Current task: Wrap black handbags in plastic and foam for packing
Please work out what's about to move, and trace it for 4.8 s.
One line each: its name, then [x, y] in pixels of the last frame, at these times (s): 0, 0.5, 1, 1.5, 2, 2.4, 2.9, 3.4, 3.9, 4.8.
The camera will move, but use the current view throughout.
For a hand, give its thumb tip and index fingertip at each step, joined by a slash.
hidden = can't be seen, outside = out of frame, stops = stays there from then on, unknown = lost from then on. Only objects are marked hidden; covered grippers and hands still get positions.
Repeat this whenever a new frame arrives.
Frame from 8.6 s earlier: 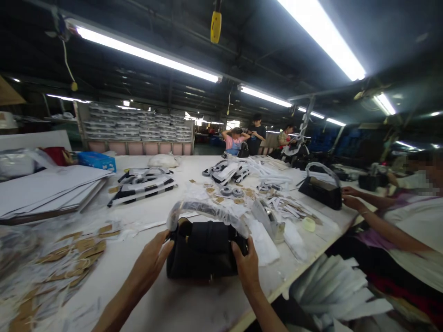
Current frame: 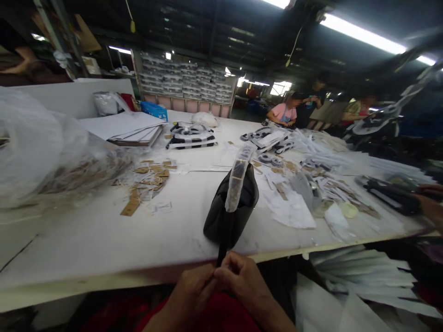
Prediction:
black handbag with wrapped handle: [232, 207] [233, 206] [230, 206] [228, 206] [230, 206] [233, 198] [232, 191] [230, 193] [230, 202] [229, 201]
small clear plastic strap sleeve: hidden [207, 266] [184, 285] [190, 284] [207, 270] [220, 240] [217, 235] [215, 230] [211, 258] [210, 263]
left hand: [219, 276]/[218, 288] [199, 265]/[197, 280] [179, 289]/[182, 294] [187, 287]/[190, 291] [209, 261]/[209, 272] [221, 215]/[220, 225] [221, 204]/[218, 212] [216, 227]/[214, 231] [214, 247]/[209, 253] [211, 253]/[210, 255]
right hand: [217, 270]/[225, 274] [221, 256]/[223, 255] [219, 272]/[219, 265] [208, 273]/[208, 268] [233, 250]/[229, 247] [240, 237]/[235, 236] [227, 215]/[225, 221] [220, 221]/[220, 226] [217, 239]/[217, 244] [216, 233]/[220, 242]

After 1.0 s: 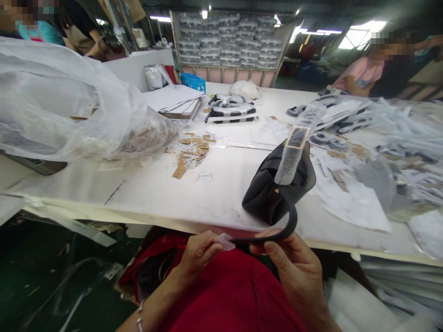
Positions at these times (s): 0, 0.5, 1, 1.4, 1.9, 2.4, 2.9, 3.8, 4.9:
black handbag with wrapped handle: [278, 184] [277, 183] [279, 184] [285, 177] [285, 168] [280, 170] [279, 180] stops
small clear plastic strap sleeve: [224, 242] [231, 243] [249, 237] [265, 215] [263, 210] [260, 205] [253, 228] [252, 233] [255, 229]
left hand: [221, 244]/[223, 248] [229, 245]/[231, 249] [252, 230]/[250, 239] [270, 192]/[265, 201] [271, 180]/[265, 188] [260, 202]/[257, 205] [257, 220]/[250, 223] [252, 224]/[252, 225] [253, 222]/[255, 226]
right hand: [266, 244]/[265, 237] [254, 241]/[252, 237] [282, 228]/[273, 223] [291, 218]/[280, 215] [277, 192]/[271, 198] [268, 197]/[265, 202] [262, 213]/[260, 218] [263, 208]/[264, 216] [265, 209]/[261, 214]

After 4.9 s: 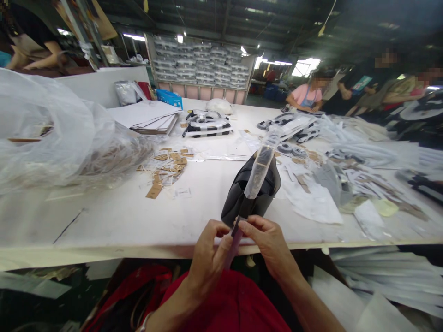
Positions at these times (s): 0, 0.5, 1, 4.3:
small clear plastic strap sleeve: [233, 243] [237, 227] [235, 224] [232, 219]
left hand: [230, 236]/[233, 240] [244, 230]/[243, 230] [243, 224]/[240, 231] [238, 215]/[234, 220]
right hand: [240, 222]/[238, 227] [245, 216]/[244, 229] [262, 208]/[261, 209] [361, 209]/[359, 218]

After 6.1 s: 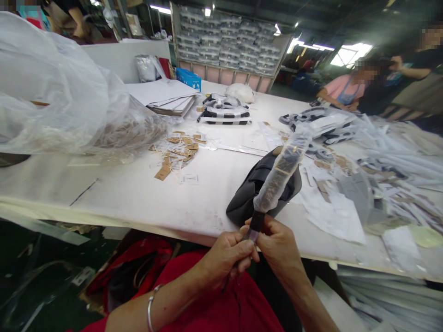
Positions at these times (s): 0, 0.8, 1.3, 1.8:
small clear plastic strap sleeve: [251, 240] [244, 242] [243, 235] [241, 240]
left hand: [254, 239]/[256, 258] [250, 237]/[246, 258] [246, 238]/[245, 254] [245, 247]/[243, 263]
right hand: [247, 228]/[246, 225] [243, 227]/[232, 227] [241, 235]/[242, 237] [244, 237]/[239, 239]

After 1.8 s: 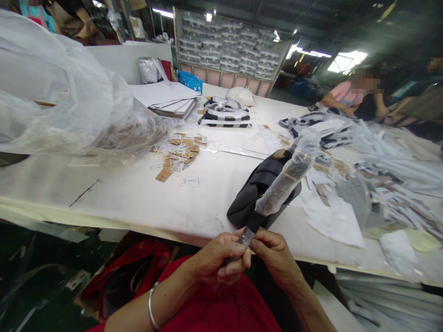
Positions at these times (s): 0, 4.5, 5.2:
black handbag with wrapped handle: [264, 189] [259, 188] [259, 181]
left hand: [247, 250]/[245, 266] [247, 214]/[249, 188] [232, 210]/[233, 196]

